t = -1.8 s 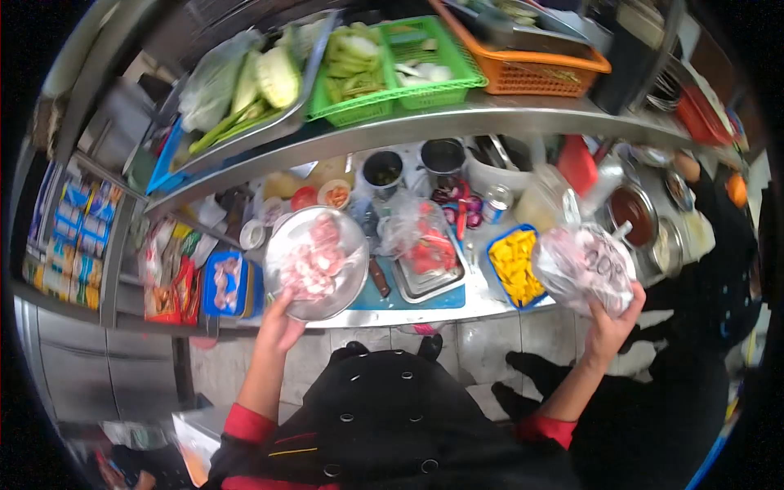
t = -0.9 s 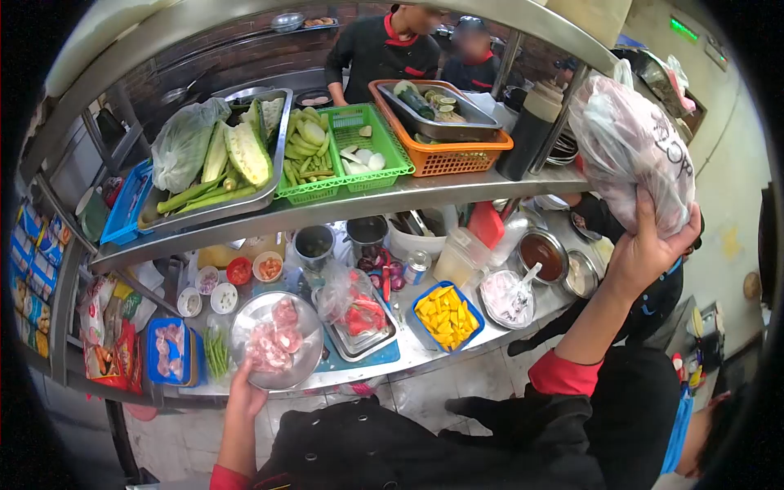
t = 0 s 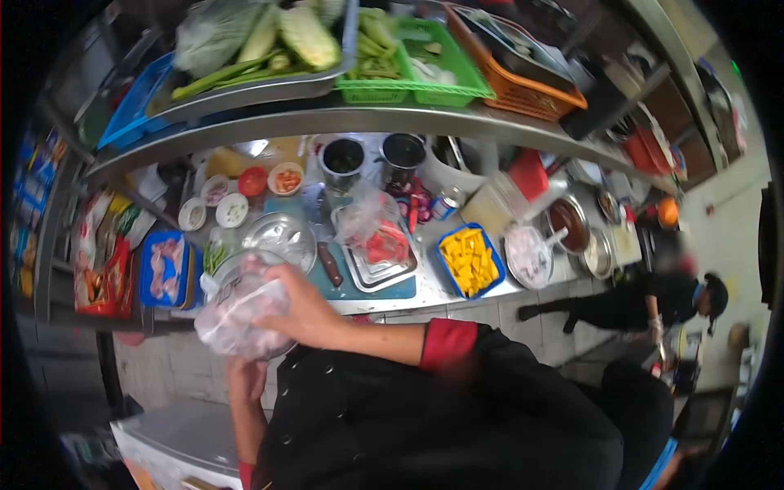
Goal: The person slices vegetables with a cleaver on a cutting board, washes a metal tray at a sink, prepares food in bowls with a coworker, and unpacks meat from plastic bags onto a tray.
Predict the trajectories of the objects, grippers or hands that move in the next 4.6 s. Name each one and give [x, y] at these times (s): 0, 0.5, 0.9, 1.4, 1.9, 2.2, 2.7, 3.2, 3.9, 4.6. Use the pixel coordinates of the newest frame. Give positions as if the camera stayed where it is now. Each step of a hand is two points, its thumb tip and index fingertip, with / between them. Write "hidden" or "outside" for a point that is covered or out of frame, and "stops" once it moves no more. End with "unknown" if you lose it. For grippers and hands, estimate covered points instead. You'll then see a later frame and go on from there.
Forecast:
round metal plate of raw meat pieces: [255, 300] [242, 317] [240, 314] [256, 314] [271, 302] [276, 306] [296, 325] [248, 372] [232, 353] [143, 397]
white plastic bag of meat marked 20P: [243, 315] [228, 332] [225, 323] [243, 324] [255, 311] [261, 315] [290, 323] [270, 384] hidden hidden
knotted white plastic bag of meat: [529, 255] [529, 255] [528, 249] [536, 258] [591, 235] [624, 205] [398, 264] [218, 387] [142, 388] [127, 400]
left hand: [251, 348]/[245, 321] [224, 355]/[228, 338] [226, 356]/[230, 337] [241, 355]/[243, 336] [253, 344]/[255, 324] [259, 348]/[260, 326] [279, 364]/[273, 334] [238, 371]/[234, 345] [220, 377]/[216, 356] [153, 413]/[154, 403]
right hand: [259, 319]/[268, 271] [488, 232]/[503, 222] [521, 259]/[549, 244] [549, 249]/[551, 247] [622, 231]/[625, 226] [664, 200]/[662, 189] [478, 218]/[476, 189] [251, 374]/[233, 355] [133, 345]/[120, 351] [115, 410]/[113, 420]

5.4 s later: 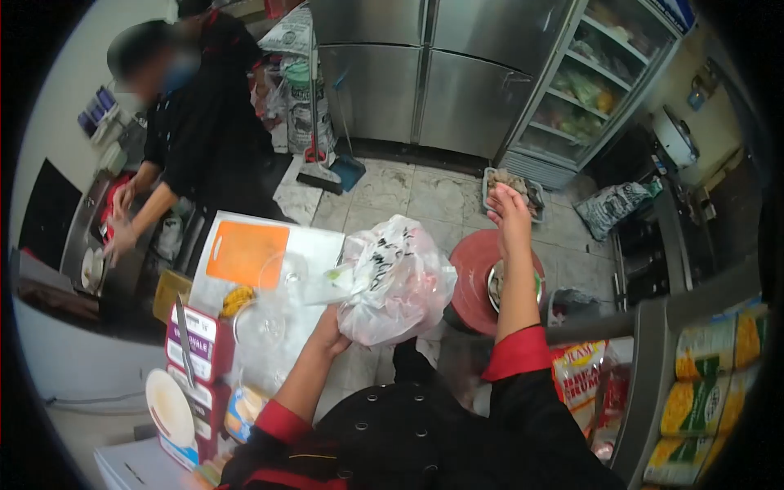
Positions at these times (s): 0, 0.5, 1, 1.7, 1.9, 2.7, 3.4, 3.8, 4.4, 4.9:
knotted white plastic bag of meat: [392, 282] [387, 192] [381, 142] [392, 89] [403, 85] [440, 66] [466, 54] [458, 36] [459, 30] [458, 27]
stainless steel refrigerator door: [500, 24] [500, 24] [500, 24] [514, 0] [566, 43] [526, 12] [526, 12] [526, 12] [526, 12] [605, 92]
left hand: [351, 295]/[367, 287] [360, 189]/[373, 189] [368, 128]/[376, 132] [374, 78]/[381, 83] [387, 74]/[394, 79] unknown
right hand: [503, 187]/[500, 183] [485, 89]/[483, 95] [448, 29]/[443, 22] [461, 31]/[459, 31] [509, 71]/[505, 76] [488, 40]/[488, 38] [478, 31]/[477, 30] [473, 23]/[473, 21] [464, 26]/[465, 23] [631, 138]/[635, 149]

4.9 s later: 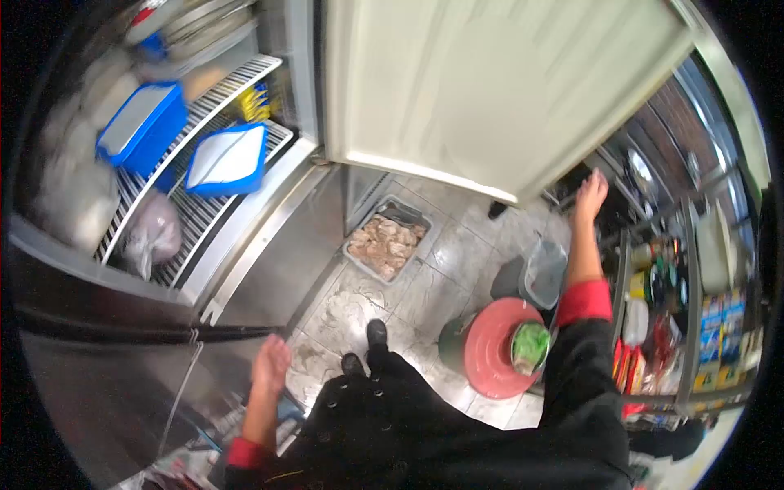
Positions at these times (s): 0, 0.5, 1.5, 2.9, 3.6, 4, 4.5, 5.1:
stainless steel refrigerator door: [490, 86] [521, 122] hidden hidden hidden hidden hidden hidden
empty round metal plate: hidden hidden [648, 387] [648, 387] [654, 355] stops
left hand: [268, 335]/[274, 332] [391, 362]/[391, 356] [522, 386]/[519, 386] [639, 394]/[635, 394] [645, 366]/[643, 365] [650, 390]/[649, 388] [640, 403]/[641, 395] [648, 405]/[650, 398]
right hand: [591, 174]/[588, 172] [579, 295]/[569, 277] [563, 485]/[565, 488] [605, 465]/[600, 466] [638, 435]/[637, 433] [657, 411]/[657, 408] [638, 380]/[637, 378] [665, 392]/[668, 386]

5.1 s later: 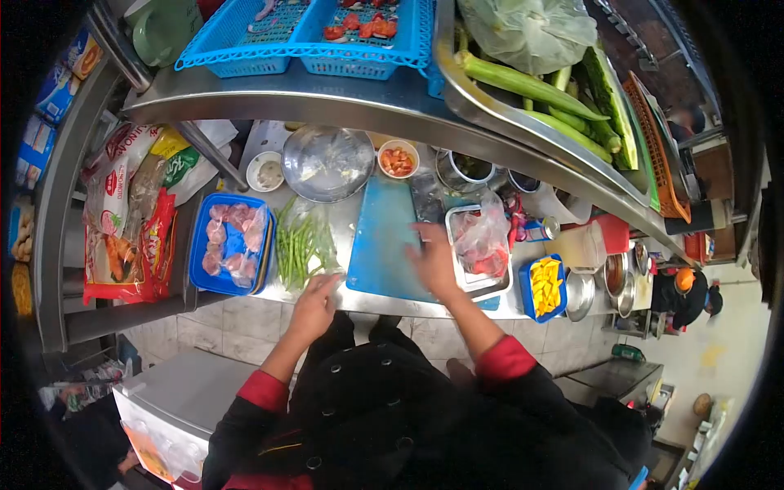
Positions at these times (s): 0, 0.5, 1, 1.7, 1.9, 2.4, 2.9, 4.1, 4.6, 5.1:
empty round metal plate: [328, 160] [328, 160] [328, 160] [328, 160] [328, 160] [328, 160] [328, 160] [328, 160] [326, 161] [448, 228]
rectangular metal tray: [479, 251] [464, 256] [408, 253] [363, 260] [374, 252] stops
clear plastic bag of red meat: [483, 240] [471, 244] [417, 243] [366, 248] [384, 239] [379, 245] [378, 257] [354, 249] [346, 243] [346, 243]
cleaver with wooden handle: [428, 203] [428, 203] [432, 209] [438, 216] [460, 229] [461, 229] [461, 229] [461, 229] [463, 228] [489, 239]
blue cutting board: [410, 245] [410, 245] [444, 251] [434, 250] stops
red strip of meat: hidden hidden hidden hidden hidden hidden [402, 217] [389, 258] [476, 262] [500, 275]
left hand: [338, 295]/[341, 274] [442, 264]/[428, 251] [380, 261]/[375, 258] [334, 274]/[323, 267] [372, 250]/[352, 224] [390, 309]/[394, 295] [373, 232]/[368, 231] [350, 203]/[345, 206] [298, 185]/[300, 195] [399, 240]/[396, 248]
right hand: [410, 249]/[414, 228] [484, 285]/[490, 275] [463, 279]/[467, 257] [448, 269]/[443, 246] [473, 274]/[469, 253] [405, 247]/[399, 234] [396, 227]/[409, 227] [390, 266]/[388, 243] [477, 265]/[481, 251] [498, 277]/[506, 270]

